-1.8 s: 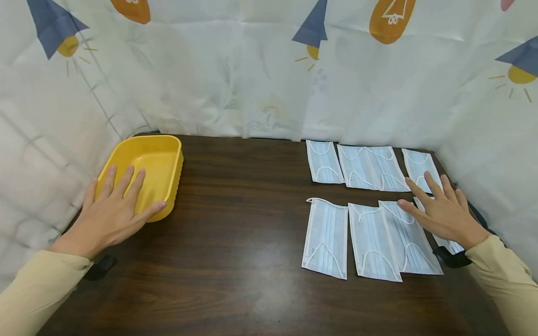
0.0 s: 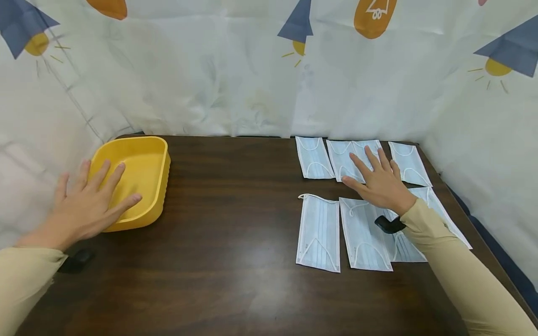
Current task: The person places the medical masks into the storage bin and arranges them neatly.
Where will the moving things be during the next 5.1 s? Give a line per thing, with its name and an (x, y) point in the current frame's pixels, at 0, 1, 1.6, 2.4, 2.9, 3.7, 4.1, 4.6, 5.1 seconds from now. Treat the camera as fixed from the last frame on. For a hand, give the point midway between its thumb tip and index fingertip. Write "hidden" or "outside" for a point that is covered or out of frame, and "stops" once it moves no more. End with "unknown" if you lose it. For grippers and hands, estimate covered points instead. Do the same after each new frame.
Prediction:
yellow plastic storage bin: (129, 181) (129, 182) (142, 181) (143, 181) (150, 182) (167, 187) (176, 188) (183, 190) (190, 190)
left hand: (115, 181) (96, 178) (106, 177) (100, 177) (110, 183) (126, 184) (134, 182) (138, 184) (147, 185)
right hand: (343, 167) (288, 161) unknown

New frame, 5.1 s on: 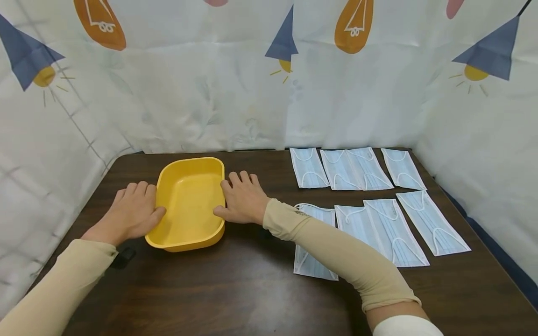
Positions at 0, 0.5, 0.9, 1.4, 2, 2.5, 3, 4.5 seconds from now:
yellow plastic storage bin: (187, 203) (198, 204) (202, 206) (203, 207) (205, 204) (206, 203) stops
left hand: (146, 201) (156, 203) (161, 205) (162, 208) (165, 202) (165, 203) (165, 203) (172, 198)
right hand: (213, 200) (223, 200) (227, 201) (228, 203) (232, 201) (233, 203) (235, 199) (316, 210)

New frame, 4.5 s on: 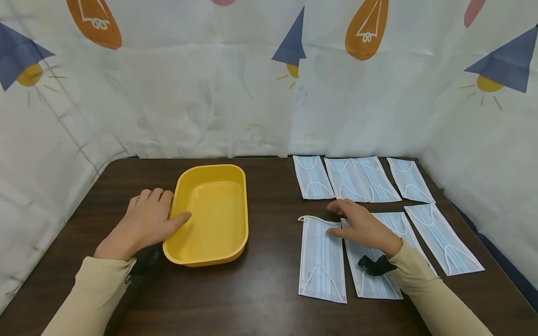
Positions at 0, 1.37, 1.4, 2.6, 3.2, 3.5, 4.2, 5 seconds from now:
light blue medical mask: (322, 259) (323, 257) (323, 257) (321, 251) (322, 252) (321, 248) (319, 249) (315, 243)
right hand: (322, 223) (322, 229) (322, 228) (317, 226) (317, 227) (316, 226) (316, 232) (314, 226)

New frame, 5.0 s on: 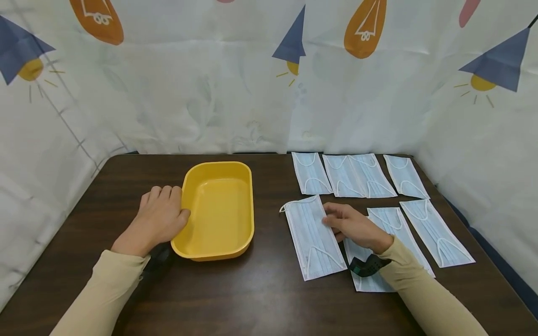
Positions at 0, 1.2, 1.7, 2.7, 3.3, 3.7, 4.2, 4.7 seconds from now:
yellow plastic storage bin: (215, 211) (223, 211) stops
light blue medical mask: (314, 237) (312, 219) (303, 205) (265, 187) (256, 190) (244, 192) (227, 202) (219, 211)
right hand: (312, 220) (316, 204) (307, 187) (267, 172) (253, 174) (240, 176) (221, 183) (213, 189)

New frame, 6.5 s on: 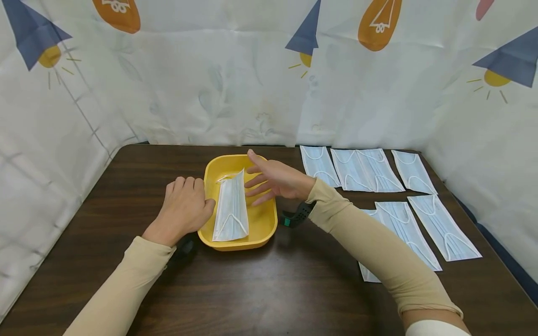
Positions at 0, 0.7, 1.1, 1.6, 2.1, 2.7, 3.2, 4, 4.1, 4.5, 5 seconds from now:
right hand: (237, 163) (253, 166) (268, 165) (281, 163) (297, 158) (311, 157) (320, 152) (326, 156) (326, 156) (321, 160) (318, 164)

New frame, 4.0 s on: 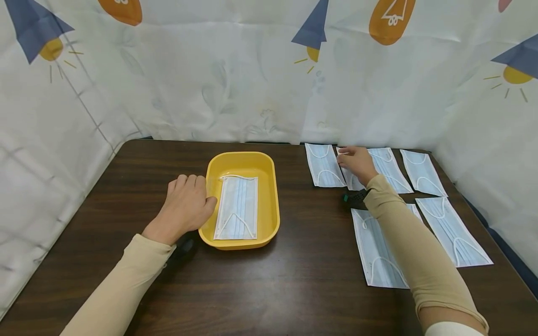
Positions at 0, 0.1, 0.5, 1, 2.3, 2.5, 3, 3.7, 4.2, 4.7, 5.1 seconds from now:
right hand: (332, 154) (332, 155) (326, 159) (323, 163) (322, 173) (322, 173) (323, 171) (325, 170) (330, 170) (328, 169) (320, 169)

